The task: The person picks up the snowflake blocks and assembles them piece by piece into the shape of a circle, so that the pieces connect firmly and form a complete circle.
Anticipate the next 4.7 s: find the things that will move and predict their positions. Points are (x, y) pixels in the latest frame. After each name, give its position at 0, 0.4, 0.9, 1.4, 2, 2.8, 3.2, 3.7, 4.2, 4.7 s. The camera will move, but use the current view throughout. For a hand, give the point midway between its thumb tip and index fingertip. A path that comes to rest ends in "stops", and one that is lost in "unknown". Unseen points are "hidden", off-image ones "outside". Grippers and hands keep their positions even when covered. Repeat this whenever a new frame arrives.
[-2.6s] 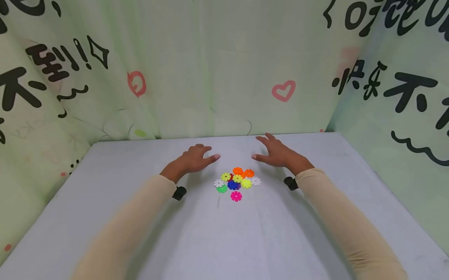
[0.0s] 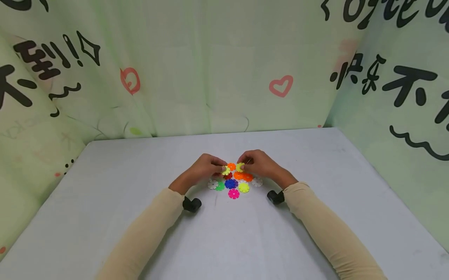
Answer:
yellow snowflake block: (240, 167) (236, 164) (233, 161) (232, 161) (229, 161) (229, 160) (230, 160) (226, 160) stops
orange snowflake block: (239, 176) (239, 176) (239, 176) (239, 176) (239, 176) (239, 176) (239, 176) (238, 174) (236, 168) (235, 158)
left hand: (232, 166) (231, 162) (231, 160) (232, 159) (230, 158) (229, 158) (232, 162) stops
right hand: (246, 165) (244, 162) (242, 159) (241, 161) (238, 162) (238, 161) (242, 163) (243, 174) (244, 165) (244, 156)

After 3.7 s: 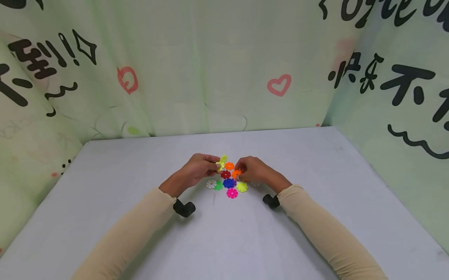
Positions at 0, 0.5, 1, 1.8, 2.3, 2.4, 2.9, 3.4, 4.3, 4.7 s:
yellow snowflake block: (220, 166) (223, 167) (220, 168) (220, 168) (219, 168) (219, 168) (218, 167) (216, 171) (207, 172) (203, 177)
yellow snowflake block: (224, 159) (225, 162) (224, 163) (225, 164) (224, 164) (223, 164) (224, 164) (222, 167) (212, 165) (208, 170)
orange snowflake block: (236, 173) (234, 167) (234, 158) (234, 157) (231, 160) (230, 159) (230, 159) (228, 162) (218, 158) (214, 163)
right hand: (242, 174) (243, 164) (242, 155) (242, 154) (240, 157) (239, 157) (239, 157) (238, 158) (250, 171) (250, 178)

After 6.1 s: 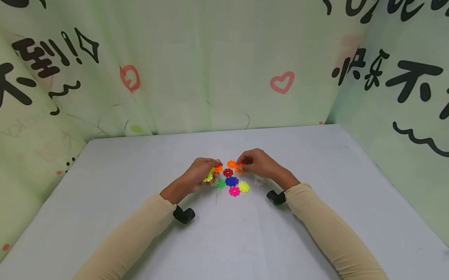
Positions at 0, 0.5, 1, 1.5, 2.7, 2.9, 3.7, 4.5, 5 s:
orange snowflake block: (239, 167) (233, 164) (228, 163) (226, 164) (216, 161) (217, 161) (220, 162) (223, 164) (225, 165)
yellow snowflake block: (244, 187) (244, 187) (244, 187) (244, 187) (244, 187) (243, 186) (244, 175) (236, 159) (230, 158)
right hand: (244, 166) (240, 163) (237, 161) (234, 165) (246, 184) (247, 185) (247, 172) (241, 155) (236, 155)

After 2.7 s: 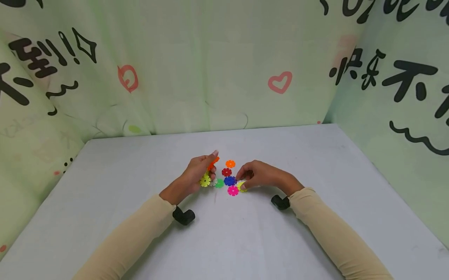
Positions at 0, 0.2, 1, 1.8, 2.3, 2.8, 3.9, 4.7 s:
orange snowflake block: (215, 160) (216, 161) (218, 162) (221, 164) (223, 164) (222, 163) (214, 166) (208, 161)
yellow snowflake block: (242, 187) (242, 186) (243, 174) (234, 158) (229, 158) (227, 158) (222, 160) (213, 157)
left hand: (223, 157) (224, 158) (226, 159) (230, 161) (231, 164) (230, 161) (225, 158) (219, 157)
right hand: (245, 183) (245, 184) (245, 171) (239, 155) (235, 154) (235, 154) (239, 157) (246, 182)

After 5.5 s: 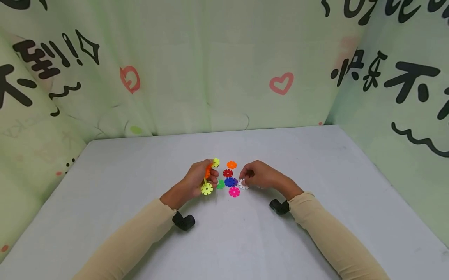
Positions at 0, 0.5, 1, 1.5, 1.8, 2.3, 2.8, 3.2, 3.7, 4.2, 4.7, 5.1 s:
yellow snowflake block: (206, 188) (206, 190) (206, 190) (207, 190) (209, 191) (209, 190) (209, 188) (207, 193) (208, 195) (205, 199) stops
yellow snowflake block: (205, 181) (206, 182) (207, 183) (209, 182) (210, 184) (209, 183) (208, 180) (206, 185) (206, 187) (202, 191) stops
orange snowflake block: (207, 174) (209, 176) (211, 176) (212, 176) (214, 178) (213, 176) (211, 174) (206, 178) (204, 180) (201, 183) stops
orange snowflake block: (210, 167) (212, 168) (214, 170) (216, 169) (217, 171) (216, 169) (214, 166) (211, 170) (207, 172) (204, 176) stops
yellow snowflake block: (215, 163) (218, 165) (221, 166) (222, 166) (224, 167) (223, 166) (221, 162) (217, 164) (212, 165) (209, 168) (208, 169) (211, 171)
white snowflake block: (243, 184) (242, 176) (237, 168) (232, 165) (233, 163) (231, 164) (227, 161) (225, 162) (219, 161) (216, 164) (216, 165) (219, 168)
right hand: (247, 181) (247, 174) (241, 165) (238, 163) (238, 161) (237, 163) (234, 162) (240, 161) (252, 171) (267, 175) (261, 182) (260, 184)

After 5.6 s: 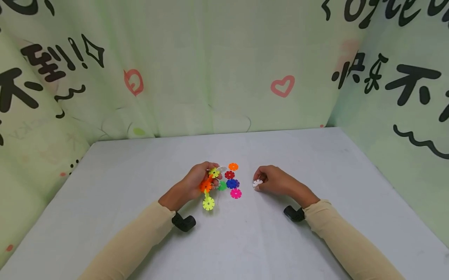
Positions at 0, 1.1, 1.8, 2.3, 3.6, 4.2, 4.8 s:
yellow snowflake block: (208, 204) (214, 204) (216, 204) (215, 203) (216, 204) (218, 201) (222, 205)
white snowflake block: (257, 183) (238, 171) (233, 170) (233, 169) (230, 166) (220, 162) (216, 164)
left hand: (223, 166) (234, 168) (233, 168) (234, 166) (232, 166) (224, 163) (223, 165)
right hand: (261, 184) (243, 166) (240, 165) stops

